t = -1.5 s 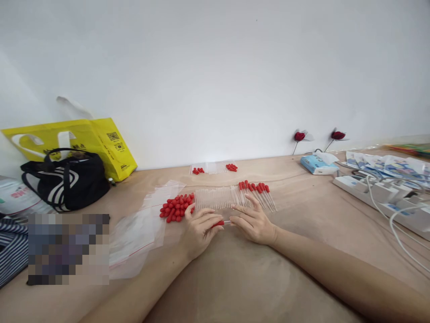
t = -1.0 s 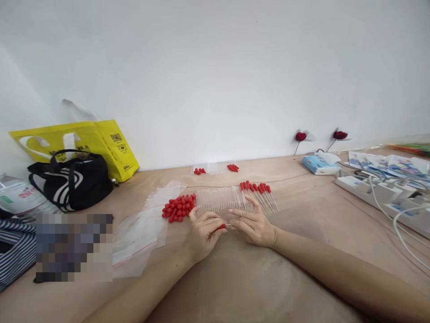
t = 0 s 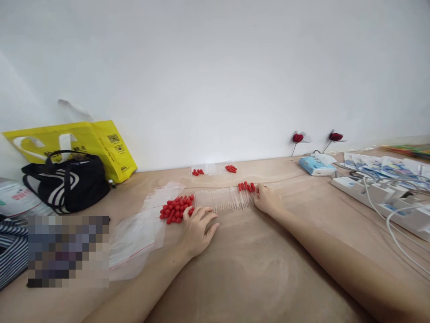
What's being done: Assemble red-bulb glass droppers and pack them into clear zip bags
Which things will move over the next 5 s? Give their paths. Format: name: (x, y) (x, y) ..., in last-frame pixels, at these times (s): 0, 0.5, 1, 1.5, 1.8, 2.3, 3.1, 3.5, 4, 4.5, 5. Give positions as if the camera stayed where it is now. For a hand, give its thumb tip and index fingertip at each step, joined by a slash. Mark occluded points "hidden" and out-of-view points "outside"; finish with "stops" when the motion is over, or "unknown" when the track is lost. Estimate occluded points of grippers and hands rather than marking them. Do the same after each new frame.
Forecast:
clear glass dropper tube: hidden hidden hidden (260, 184) (229, 217) (230, 223) (228, 222) (229, 217) (226, 220) (225, 224) (225, 226)
left hand: (215, 223)/(217, 219) (215, 223)/(216, 221) (195, 207)/(192, 206) (189, 201)/(186, 202) (187, 201)/(186, 203) (204, 224)/(207, 225) (214, 223)/(215, 221) (212, 221)/(218, 217) (215, 220)/(218, 220) (217, 224)/(221, 226) (219, 227)/(220, 230)
right hand: (258, 195)/(257, 193) (253, 196)/(253, 199) (256, 198)/(256, 202) (264, 184)/(266, 189) (242, 213)/(245, 217) (242, 224)/(244, 223) (233, 224)/(236, 223) (236, 216)/(235, 219) (232, 223)/(229, 224) (235, 224)/(227, 226) (236, 224)/(227, 226)

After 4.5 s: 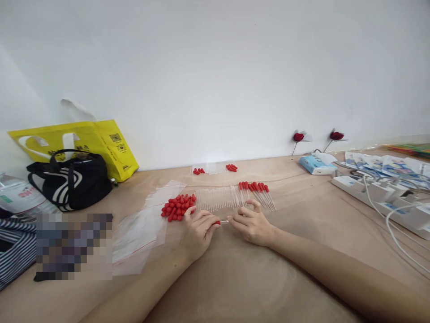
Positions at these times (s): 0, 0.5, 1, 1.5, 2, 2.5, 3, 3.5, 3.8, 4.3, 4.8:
red rubber bulb: (218, 223) (218, 224) (217, 221) (251, 184) hidden hidden hidden hidden hidden hidden hidden
red rubber bulb: hidden hidden hidden hidden hidden hidden hidden hidden hidden (196, 192) (208, 226)
left hand: (218, 222)/(222, 224) (220, 225)/(221, 227) (219, 222)/(221, 224) (215, 220)/(217, 212) (215, 221)/(217, 218) (215, 221)/(216, 219) (215, 222)/(216, 220) (197, 207)/(194, 205) (198, 199)/(193, 199) (198, 195)/(196, 196) (206, 228)/(207, 223)
right hand: (236, 222)/(227, 224) (236, 222)/(228, 224) (231, 218)/(226, 220) (257, 190)/(255, 189) (244, 193)/(247, 196) (248, 194)/(249, 195) (256, 189)/(259, 191) (249, 194)/(250, 195) (249, 195)/(251, 196) (249, 194)/(252, 197) (244, 220)/(247, 221)

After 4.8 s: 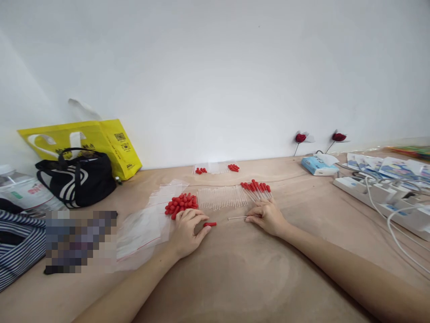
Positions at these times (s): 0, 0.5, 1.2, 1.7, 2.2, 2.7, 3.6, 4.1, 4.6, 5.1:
red rubber bulb: (210, 224) (216, 219) (220, 217) (221, 222) (222, 224) (219, 220) hidden hidden hidden hidden
clear glass dropper tube: (239, 218) (232, 220) (229, 217) (229, 223) (229, 224) (230, 220) hidden hidden hidden hidden
left hand: (209, 226)/(210, 221) (215, 220)/(219, 220) (219, 217)/(224, 217) (222, 221)/(224, 224) (224, 224)/(226, 226) (221, 224)/(223, 215) (216, 223)/(218, 220) (210, 216)/(209, 213) (191, 197)/(188, 199) (191, 195)/(190, 196)
right hand: (246, 219)/(248, 220) (236, 219)/(235, 221) (235, 219)/(233, 220) (236, 223)/(232, 224) (233, 224)/(230, 225) (237, 221)/(236, 221) (250, 193)/(249, 195) (248, 196)/(250, 197) (246, 196)/(249, 197) (239, 206)/(242, 207)

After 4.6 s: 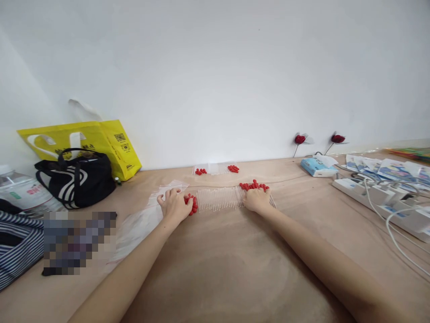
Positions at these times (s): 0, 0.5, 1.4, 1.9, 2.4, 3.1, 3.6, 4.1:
red rubber bulb: hidden hidden (222, 225) (220, 223) (219, 228) (220, 230) (220, 226) (243, 185)
clear glass dropper tube: hidden (234, 206) (234, 227) (229, 224) (228, 228) (228, 229) (227, 226) hidden
left hand: (191, 198)/(188, 200) (191, 196)/(190, 197) (219, 226)/(224, 224) (218, 225)/(222, 224) (220, 228)/(223, 230) (221, 230)/(224, 234) (220, 227)/(223, 229) (214, 223)/(217, 209)
right hand: (246, 197)/(248, 198) (239, 207)/(242, 208) (238, 226)/(238, 228) (236, 224)/(235, 226) (237, 228)/(231, 230) (234, 229)/(229, 231) (233, 226)/(227, 227) (252, 196)/(250, 194)

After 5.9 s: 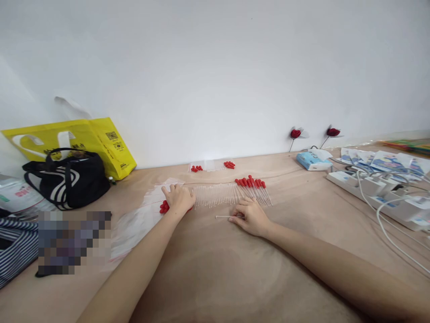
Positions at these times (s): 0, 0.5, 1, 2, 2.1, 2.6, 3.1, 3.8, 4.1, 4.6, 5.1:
red rubber bulb: hidden (208, 207) (214, 221) (210, 217) (210, 218) (213, 224) (215, 223) (213, 220) (236, 182) hidden hidden
left hand: (190, 193)/(186, 196) (206, 207)/(205, 211) (212, 223)/(216, 222) (210, 218)/(214, 217) (211, 219)/(214, 219) (214, 223)/(217, 226) (216, 224)/(218, 225) (213, 221)/(217, 217) (206, 217)/(207, 203) (206, 218)/(208, 213) (206, 218)/(208, 216)
right hand: (230, 219)/(235, 219) (231, 219)/(234, 220) (229, 220)/(229, 221) (228, 221)/(223, 221) (228, 222)/(222, 222) (230, 222)/(225, 224) (225, 222)/(223, 224) (224, 221)/(224, 221) (243, 191)/(242, 190) (242, 190)/(241, 190) (241, 191)/(242, 194)

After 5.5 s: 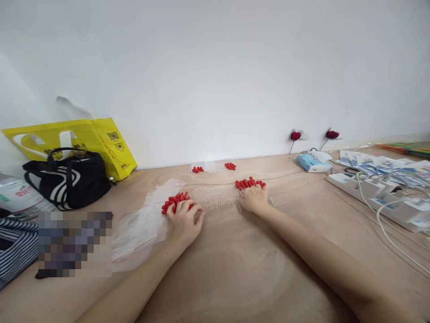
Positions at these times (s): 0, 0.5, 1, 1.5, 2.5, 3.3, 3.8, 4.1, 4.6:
red rubber bulb: hidden hidden hidden (211, 225) (214, 219) (218, 227) (217, 225) (217, 215) (239, 185)
clear glass dropper tube: hidden (235, 215) (238, 208) (233, 222) (224, 219) (226, 227) (225, 224) (230, 217) hidden
left hand: (201, 212)/(201, 212) (191, 200)/(186, 202) (187, 197)/(185, 201) (206, 226)/(206, 226) (213, 220)/(218, 219) (220, 227)/(223, 230) (219, 224)/(221, 222) (213, 223)/(217, 211) (211, 222)/(213, 214)
right hand: (244, 196)/(244, 196) (245, 215)/(245, 215) (244, 208)/(246, 207) (239, 224)/(240, 220) (230, 221)/(229, 222) (231, 226)/(229, 228) (230, 224)/(227, 223) (237, 216)/(236, 218) (247, 192)/(250, 198)

